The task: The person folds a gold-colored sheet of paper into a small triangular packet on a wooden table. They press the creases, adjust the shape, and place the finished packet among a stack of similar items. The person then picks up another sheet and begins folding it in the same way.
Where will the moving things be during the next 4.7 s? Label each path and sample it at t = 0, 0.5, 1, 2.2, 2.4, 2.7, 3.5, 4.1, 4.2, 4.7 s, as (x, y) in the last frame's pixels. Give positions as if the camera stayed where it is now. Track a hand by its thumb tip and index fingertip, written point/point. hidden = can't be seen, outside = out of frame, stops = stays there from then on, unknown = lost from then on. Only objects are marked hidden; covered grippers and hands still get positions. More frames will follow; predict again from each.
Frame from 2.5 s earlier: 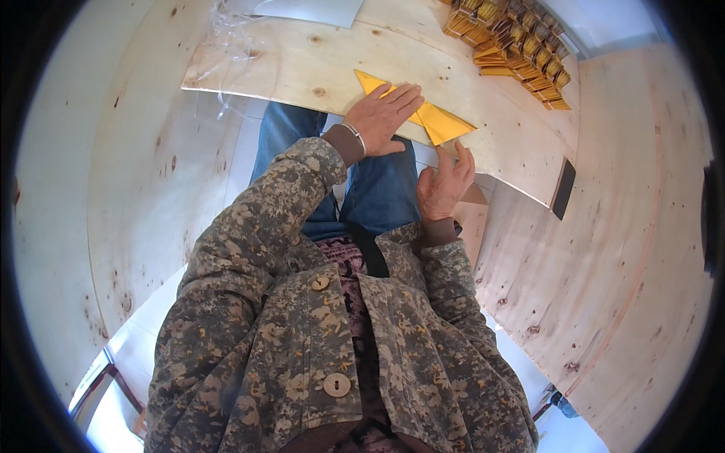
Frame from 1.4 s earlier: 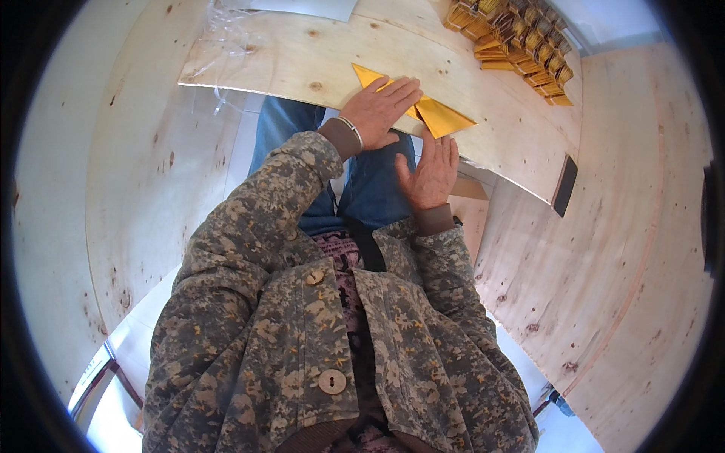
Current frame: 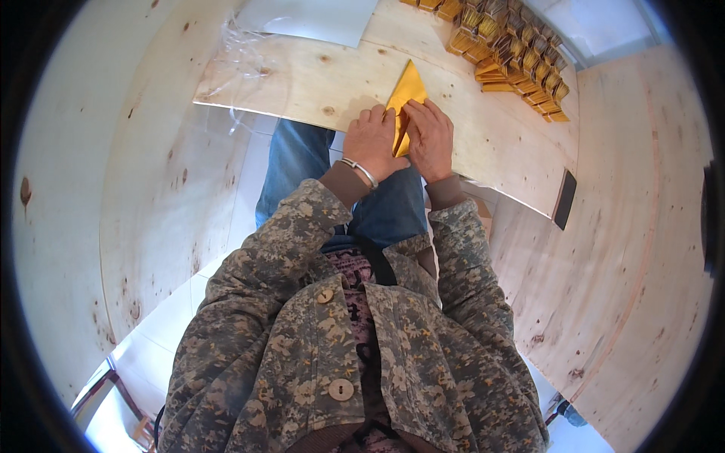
left hand: (404, 162)/(390, 112) (361, 142)/(387, 121) (372, 141)/(380, 131) (390, 125)/(383, 121) (392, 120)/(386, 107) (392, 121)/(388, 113) (385, 124)/(392, 112) (390, 136)/(396, 113) stops
right hand: (410, 122)/(407, 107) (405, 128)/(404, 109) (395, 137)/(403, 111) (402, 136)/(407, 132) (402, 131)/(406, 120) (401, 130)/(407, 111) (402, 132)/(404, 116) (409, 138)/(410, 113) (412, 137)/(411, 111) (408, 138)/(404, 115)

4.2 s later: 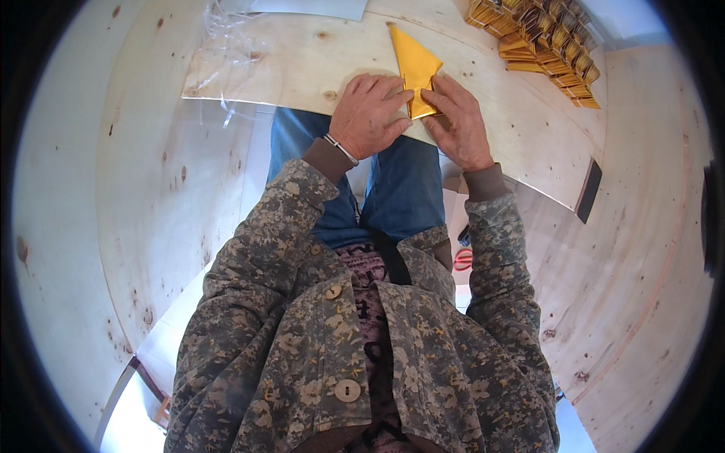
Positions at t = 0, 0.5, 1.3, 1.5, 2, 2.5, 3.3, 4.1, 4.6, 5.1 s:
right hand: (428, 119)/(427, 91) (424, 122)/(418, 95) (417, 123)/(413, 100) stops

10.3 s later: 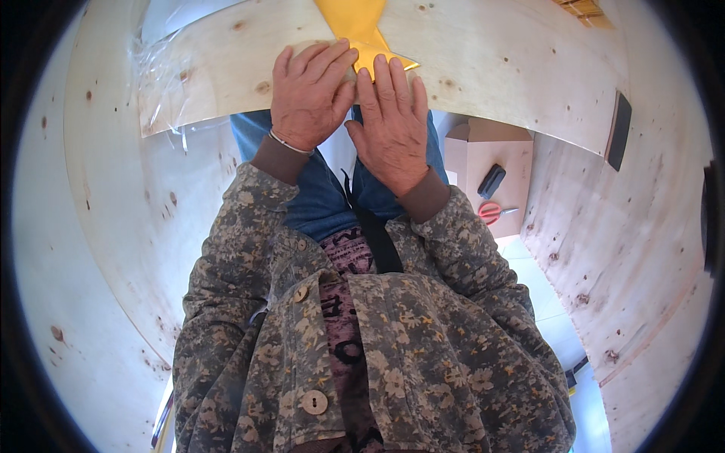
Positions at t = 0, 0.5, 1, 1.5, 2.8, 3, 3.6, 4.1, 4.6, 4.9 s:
right hand: (350, 123)/(363, 72) (358, 114)/(367, 70) (370, 113)/(377, 67) (381, 112)/(381, 64) (375, 109)/(375, 67) (374, 110)/(374, 67) (374, 113)/(394, 60) (374, 120)/(382, 66) (378, 118)/(373, 70) (383, 110)/(368, 69)

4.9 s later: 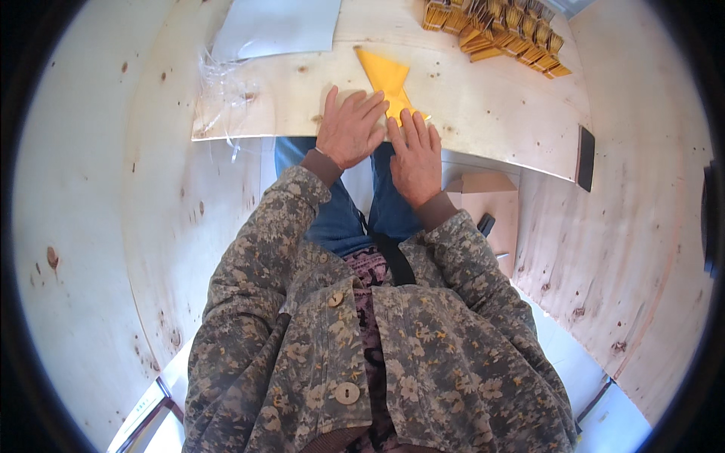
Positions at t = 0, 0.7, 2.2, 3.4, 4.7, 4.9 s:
folded gold foil paper: (392, 87) (373, 111) (435, 128) (445, 144) (452, 172) (452, 177)
left hand: (383, 129)/(385, 104) (364, 129)/(363, 122) (338, 139)/(359, 121) (350, 146)/(381, 132) (348, 131)/(385, 122) (338, 122)/(368, 110)
right hand: (399, 153)/(392, 119) (425, 175)/(430, 156) (369, 170)/(365, 146) (360, 190)/(366, 136) (367, 196)/(379, 145) (366, 199)/(376, 151)

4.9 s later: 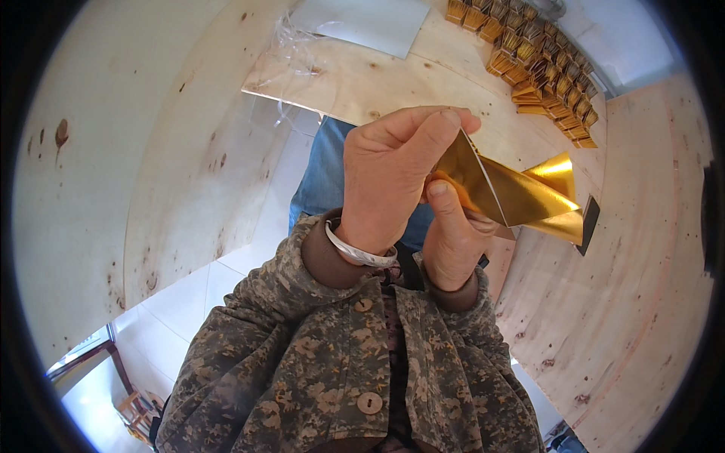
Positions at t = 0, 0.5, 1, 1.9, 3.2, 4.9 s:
folded gold foil paper: (512, 193) (514, 191) (515, 201) (517, 227) (485, 142) (433, 135)
left hand: (441, 117)/(461, 119) (454, 135)/(476, 155) (450, 135)/(484, 156) (443, 128)/(478, 135) (424, 114)/(434, 120) (406, 170)/(429, 152)
right hand: (434, 190)/(453, 155) (438, 186)/(458, 151) (435, 198)/(456, 161) (444, 206)/(459, 177) (492, 176)/(497, 158) (437, 172)/(436, 151)

